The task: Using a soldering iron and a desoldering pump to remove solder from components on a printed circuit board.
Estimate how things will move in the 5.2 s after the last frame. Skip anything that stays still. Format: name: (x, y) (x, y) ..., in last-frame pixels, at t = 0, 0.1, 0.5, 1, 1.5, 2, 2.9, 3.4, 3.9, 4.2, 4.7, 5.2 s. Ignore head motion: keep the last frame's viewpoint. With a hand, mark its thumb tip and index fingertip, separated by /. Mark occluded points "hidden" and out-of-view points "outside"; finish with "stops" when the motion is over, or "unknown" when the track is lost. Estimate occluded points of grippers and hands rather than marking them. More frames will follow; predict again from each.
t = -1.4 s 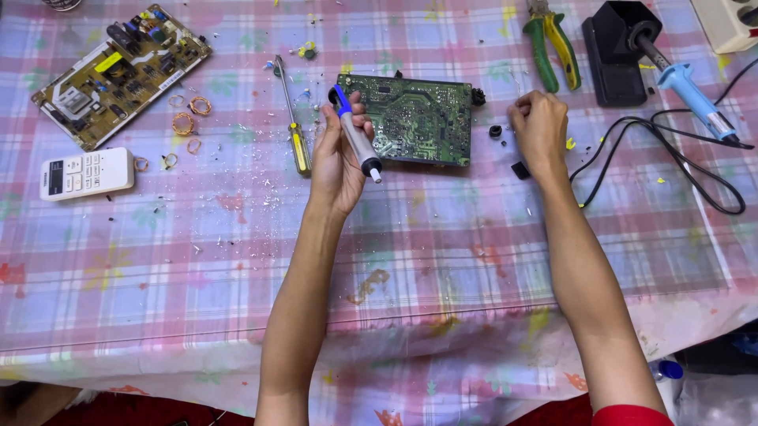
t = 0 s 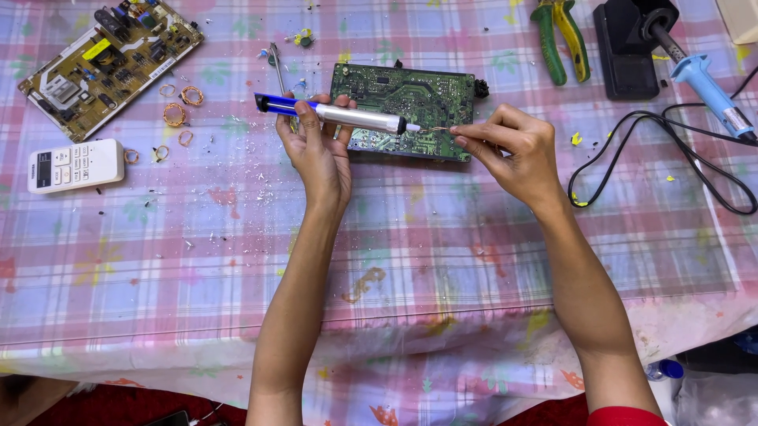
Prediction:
blue and silver desoldering pump: (338, 115) (339, 115) (341, 118) (345, 119) (339, 119) (355, 124) (346, 122) (334, 120) (332, 122) (331, 119) (327, 118) (338, 118)
left hand: (295, 106)/(290, 97) (297, 107)/(291, 97) (307, 108)/(293, 98) (307, 107)/(298, 102) (313, 107)/(287, 96) (322, 113)/(310, 108) (315, 111)/(299, 109) (301, 112)/(287, 108) (304, 113)/(281, 109) (306, 110)/(280, 104) (297, 112)/(276, 107) (316, 112)/(287, 101)

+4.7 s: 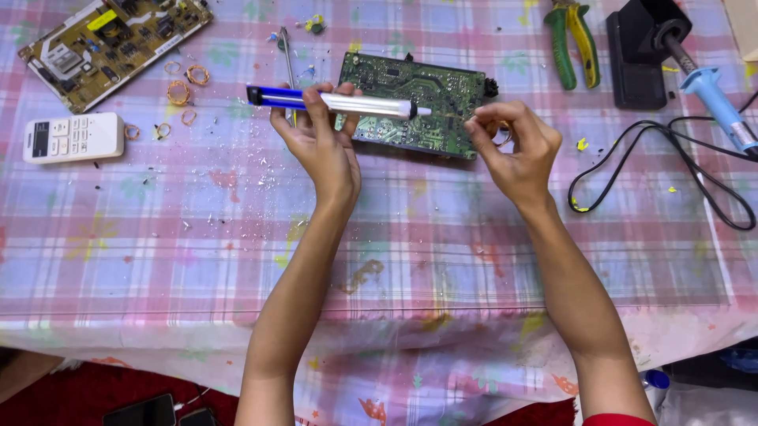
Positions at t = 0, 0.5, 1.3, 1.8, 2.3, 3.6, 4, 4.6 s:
blue and silver desoldering pump: (339, 103) (350, 104) (378, 112) (372, 111) (327, 102) (515, 151) (524, 153) (409, 107)
thin metal wire: (457, 117) (455, 121) (469, 127) (467, 128) hidden hidden hidden (539, 110)
left hand: (309, 94)/(287, 88) (328, 96)/(299, 83) (337, 96)/(332, 93) (332, 99)/(327, 90) (329, 95)/(309, 79) (493, 189)/(489, 172) (495, 193)/(481, 178) (446, 134)/(431, 104)
right hand: (473, 116)/(476, 114) (463, 124)/(481, 119) (474, 123)/(498, 119) (473, 126)/(496, 124) (544, 83)/(550, 86) (585, 110)/(568, 88) (608, 110)/(538, 110) (570, 86)/(570, 63)

